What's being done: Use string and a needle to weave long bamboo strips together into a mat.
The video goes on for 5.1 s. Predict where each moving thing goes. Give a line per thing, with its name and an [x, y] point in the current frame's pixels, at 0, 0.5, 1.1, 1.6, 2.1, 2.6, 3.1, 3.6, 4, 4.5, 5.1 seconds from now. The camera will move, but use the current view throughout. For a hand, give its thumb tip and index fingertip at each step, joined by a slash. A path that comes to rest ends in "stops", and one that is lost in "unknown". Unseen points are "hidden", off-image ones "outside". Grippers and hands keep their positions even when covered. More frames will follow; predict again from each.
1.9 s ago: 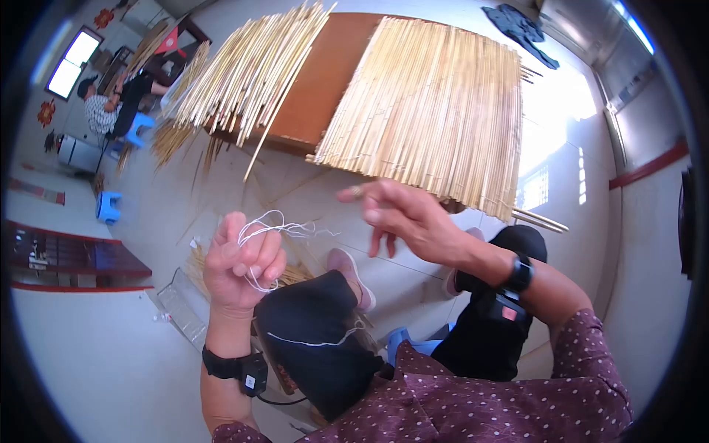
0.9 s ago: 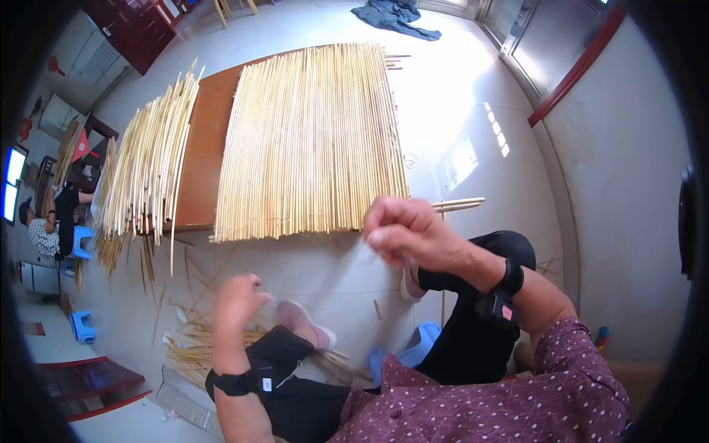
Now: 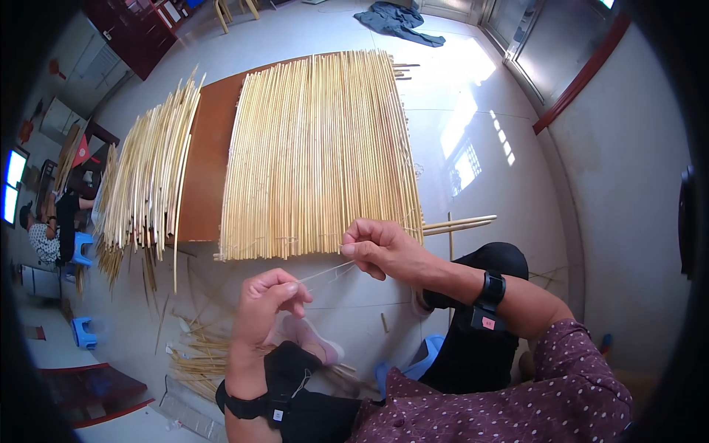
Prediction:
white string: [326, 271] [380, 208] [350, 264] [290, 278] [304, 339] [400, 414] [403, 392] [414, 416] [408, 406] [362, 363] [446, 280]
left hand: [292, 286]/[302, 291] [296, 310]/[301, 314] [335, 277]/[341, 252] [275, 263]/[277, 260] [248, 349]/[250, 349] [252, 436]/[251, 433] [250, 413]/[249, 412] [396, 431]/[396, 427] [385, 410]/[385, 407] [338, 369]/[338, 363] [378, 274]/[379, 271]
right hand: [346, 246]/[349, 255] [396, 191]/[394, 200] [355, 238]/[347, 243] [374, 225]/[369, 231] [450, 331]/[444, 332] [520, 360]/[520, 359] [533, 330]/[533, 331] [438, 414]/[437, 409] [428, 398]/[429, 393] [411, 353]/[411, 346] [348, 369]/[338, 351]

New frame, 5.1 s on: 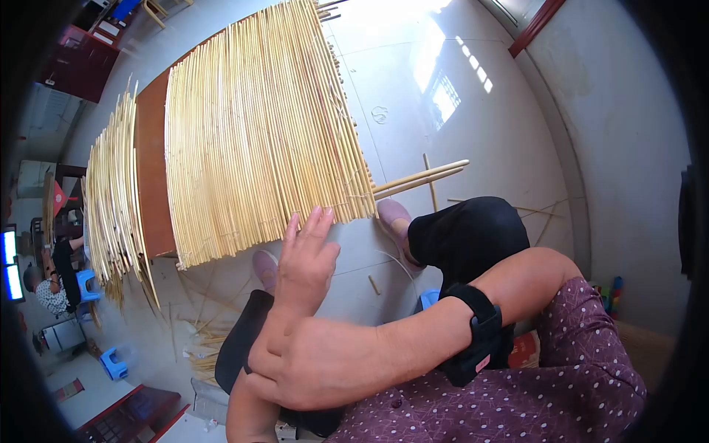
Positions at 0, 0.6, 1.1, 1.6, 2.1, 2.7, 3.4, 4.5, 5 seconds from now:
white string: [399, 264] [375, 267] [350, 276] [331, 287] [352, 284] [214, 222] [198, 247] [215, 260] [224, 202]
left hand: [331, 253]/[329, 251] [306, 241]/[302, 237] [300, 237]/[299, 230] [284, 235]/[279, 229] [292, 235]/[289, 231] [231, 234]/[224, 231] [146, 252]/[153, 250] [207, 233]/[210, 232] [160, 242]/[163, 241]
right hand: [287, 385]/[272, 369] [267, 372]/[254, 357] [262, 370]/[249, 359] [252, 368]/[239, 356] [249, 367]/[240, 354] [220, 236]/[210, 227] [253, 234]/[258, 231] [202, 243]/[208, 233] [203, 173]/[204, 187]

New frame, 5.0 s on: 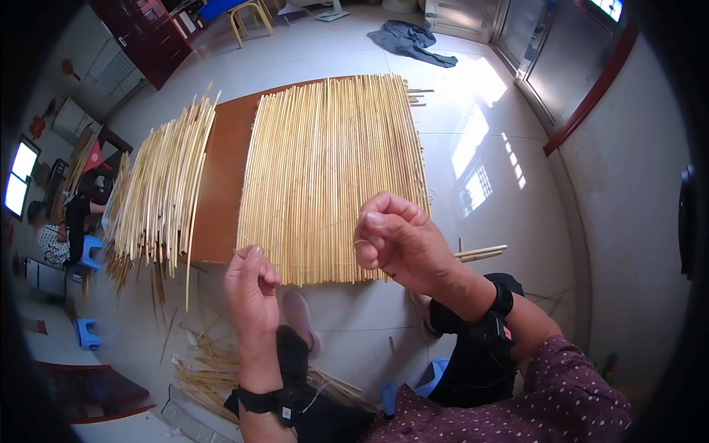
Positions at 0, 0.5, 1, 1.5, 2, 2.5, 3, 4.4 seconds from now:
white string: [357, 238] [368, 296] [431, 395] outside outside outside hidden [319, 365]
left hand: [258, 251]/[258, 251] [365, 306]/[373, 299] [319, 439]/[324, 438] outside outside outside [339, 398]/[343, 395] [368, 265]/[377, 268]
right hand: [373, 213]/[369, 223] [350, 223]/[340, 228] [430, 324]/[419, 332] outside unknown

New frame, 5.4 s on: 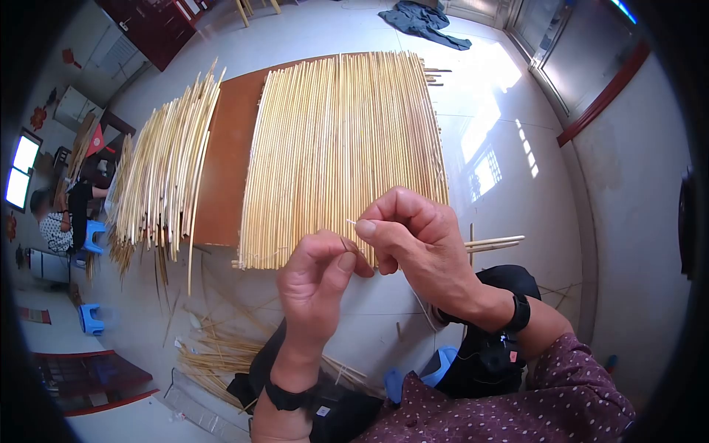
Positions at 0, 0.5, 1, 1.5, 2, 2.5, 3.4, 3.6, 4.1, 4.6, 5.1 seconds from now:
white string: [421, 308] [420, 317] [414, 324] [318, 250] [414, 325] [415, 324] [431, 328] stops
left hand: [350, 258]/[350, 253] [356, 264]/[353, 249] [330, 255]/[325, 243] [290, 249]/[300, 249] [344, 254]/[348, 244] [334, 251]/[343, 242] [347, 249]/[349, 243] [330, 248]/[335, 238] [326, 250]/[328, 236] [331, 250]/[329, 238] [332, 249]/[332, 239]
right hand: [364, 225]/[363, 233] [351, 247]/[355, 246] [339, 257]/[344, 250] [327, 256]/[333, 254] [339, 241]/[348, 240] [347, 234]/[354, 230] [367, 215]/[367, 221] [350, 236]/[360, 233] [344, 245]/[356, 242] stops

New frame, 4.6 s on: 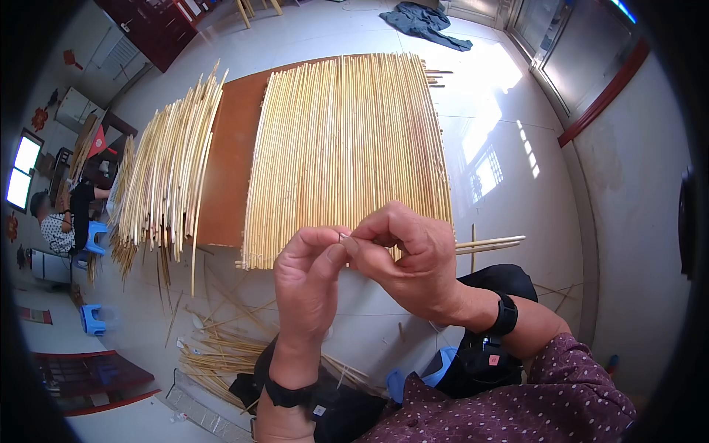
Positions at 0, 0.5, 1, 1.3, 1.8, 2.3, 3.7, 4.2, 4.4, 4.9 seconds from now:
white string: [432, 326] [432, 326] [431, 325] [431, 326] [430, 325] [428, 326] [341, 287] [343, 292] [346, 295] [350, 300]
metal sewing needle: [340, 237] [341, 238] [339, 238] [339, 239] [338, 237] [336, 236] [332, 251] hidden hidden hidden
left hand: [336, 249]/[334, 237] [337, 248]/[336, 239] [336, 249]/[335, 239] [335, 248]/[335, 239] [333, 248]/[334, 236] [332, 247]/[331, 234] [330, 259]/[327, 246] [333, 263]/[326, 257] stops
right hand: [348, 244]/[361, 243] [347, 243]/[360, 242] [347, 242]/[360, 241] [349, 242]/[360, 241] [350, 238]/[356, 236] [343, 240]/[347, 229] [341, 257]/[339, 269] [340, 263]/[340, 275] stops

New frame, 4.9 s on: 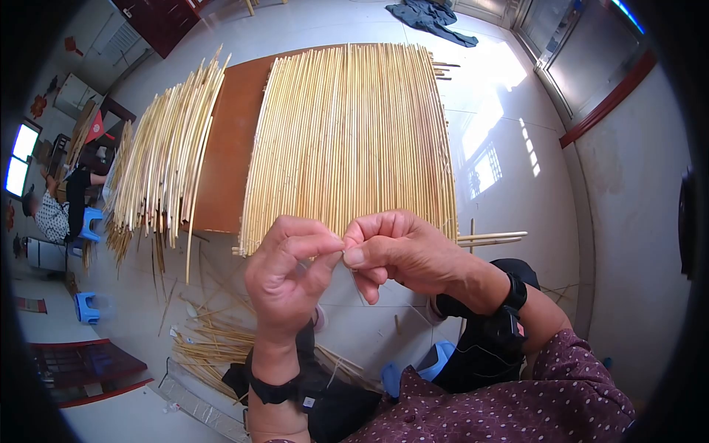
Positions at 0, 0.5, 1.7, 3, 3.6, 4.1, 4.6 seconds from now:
white string: [357, 288] [357, 288] [389, 347] [397, 419] [349, 395] [372, 369] [375, 357]
metal sewing needle: hidden hidden [331, 221] [388, 206] [364, 203] [338, 202] [316, 191]
left hand: [338, 252]/[334, 244] [335, 248]/[330, 244] [343, 235]/[342, 237] [393, 217]/[395, 216] [371, 216]/[374, 214] [348, 215]/[347, 211] [325, 205]/[325, 199]
right hand: [349, 253]/[351, 263] [349, 250]/[349, 261] outside outside outside outside outside

